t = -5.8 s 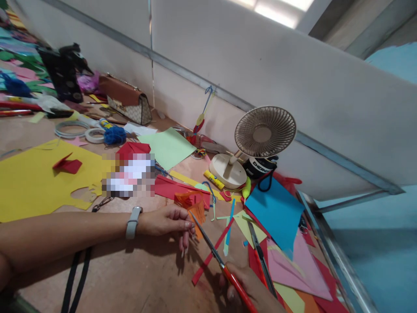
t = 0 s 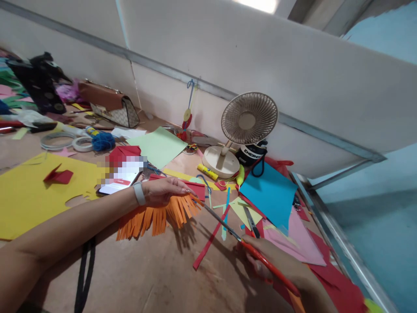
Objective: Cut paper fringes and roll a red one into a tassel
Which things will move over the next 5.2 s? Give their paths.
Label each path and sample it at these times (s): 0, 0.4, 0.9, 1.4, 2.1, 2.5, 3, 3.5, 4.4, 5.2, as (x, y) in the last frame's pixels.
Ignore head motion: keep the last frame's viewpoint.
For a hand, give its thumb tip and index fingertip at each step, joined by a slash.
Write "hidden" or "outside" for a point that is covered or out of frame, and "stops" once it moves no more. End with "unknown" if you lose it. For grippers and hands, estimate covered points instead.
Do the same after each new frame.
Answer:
orange fringed paper strip: (160, 217) (160, 217) (160, 219) (159, 220) (160, 220) (160, 220) (161, 219) (158, 212) (161, 202) (192, 178)
red and yellow scissors: (241, 241) (239, 243) (237, 245) (236, 245) (235, 245) (235, 244) (234, 244) (243, 233) (228, 233) (228, 233)
left hand: (188, 193)/(191, 193) (189, 196)/(193, 198) (189, 199)/(194, 201) (190, 200)/(195, 202) (191, 199)/(195, 202) (190, 199)/(194, 201) (190, 199)/(193, 201) (188, 183)/(195, 181) (189, 174)/(202, 162) (182, 183)/(188, 184)
right hand: (250, 265)/(240, 259) (246, 270)/(239, 262) (240, 270)/(235, 263) (235, 264)/(232, 260) (234, 261)/(234, 263) (233, 259)/(234, 263) (235, 266)/(234, 265) (245, 248)/(249, 243) (187, 178)/(185, 178) (210, 161)/(210, 166)

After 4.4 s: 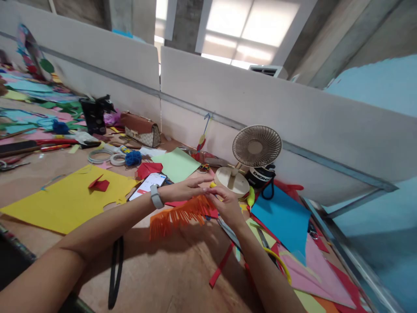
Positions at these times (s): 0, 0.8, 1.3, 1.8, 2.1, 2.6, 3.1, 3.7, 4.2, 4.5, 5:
orange fringed paper strip: (182, 213) (209, 193) (221, 190) (220, 187) (218, 186) (210, 188) (199, 210) (195, 240) stops
wide red paper strip: (182, 204) (182, 204) (182, 204) (182, 204) (182, 204) (182, 204) (182, 204) (192, 203) (201, 198) (201, 198) (207, 196)
left hand: (211, 189)/(219, 180) (203, 197)/(206, 199) (198, 194)/(200, 194) (194, 182)/(195, 180) (192, 175)/(193, 172) (190, 172)/(191, 170) (182, 182)/(189, 179) (182, 196)/(185, 192) (199, 195)/(202, 187) (202, 189)/(198, 194) (199, 185)/(193, 189)
right hand: (207, 193)/(204, 193) (227, 179)/(226, 184) (243, 179)/(242, 183) (248, 179)/(248, 181) (248, 179)/(247, 182) (237, 185)/(239, 188) (231, 204)/(231, 209) (215, 202)/(212, 201) (219, 192)/(218, 194) (217, 191)/(215, 193) (231, 185)/(231, 193)

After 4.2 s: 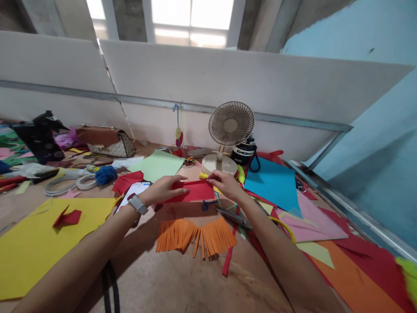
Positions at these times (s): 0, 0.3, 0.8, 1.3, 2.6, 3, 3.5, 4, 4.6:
red and yellow scissors: (243, 223) (243, 223) (243, 223) (243, 223) (243, 223) (243, 223) (252, 224) stops
wide red paper strip: (191, 191) (190, 192) (196, 188) (205, 188) (194, 173) (170, 180) (174, 183) (177, 185) (180, 188)
left hand: (188, 189)/(189, 180) (189, 182)/(187, 189) (185, 179)/(180, 186) (188, 191)/(184, 195) (198, 184)/(202, 183) (188, 179)/(191, 179) (188, 182)/(193, 182) unknown
right hand: (208, 180)/(208, 182) (205, 179)/(205, 182) (217, 169)/(219, 176) (228, 161)/(228, 168) (223, 162)/(221, 168) (236, 189)/(239, 192) (273, 234)/(263, 222) (271, 232)/(262, 220) (272, 244)/(259, 226)

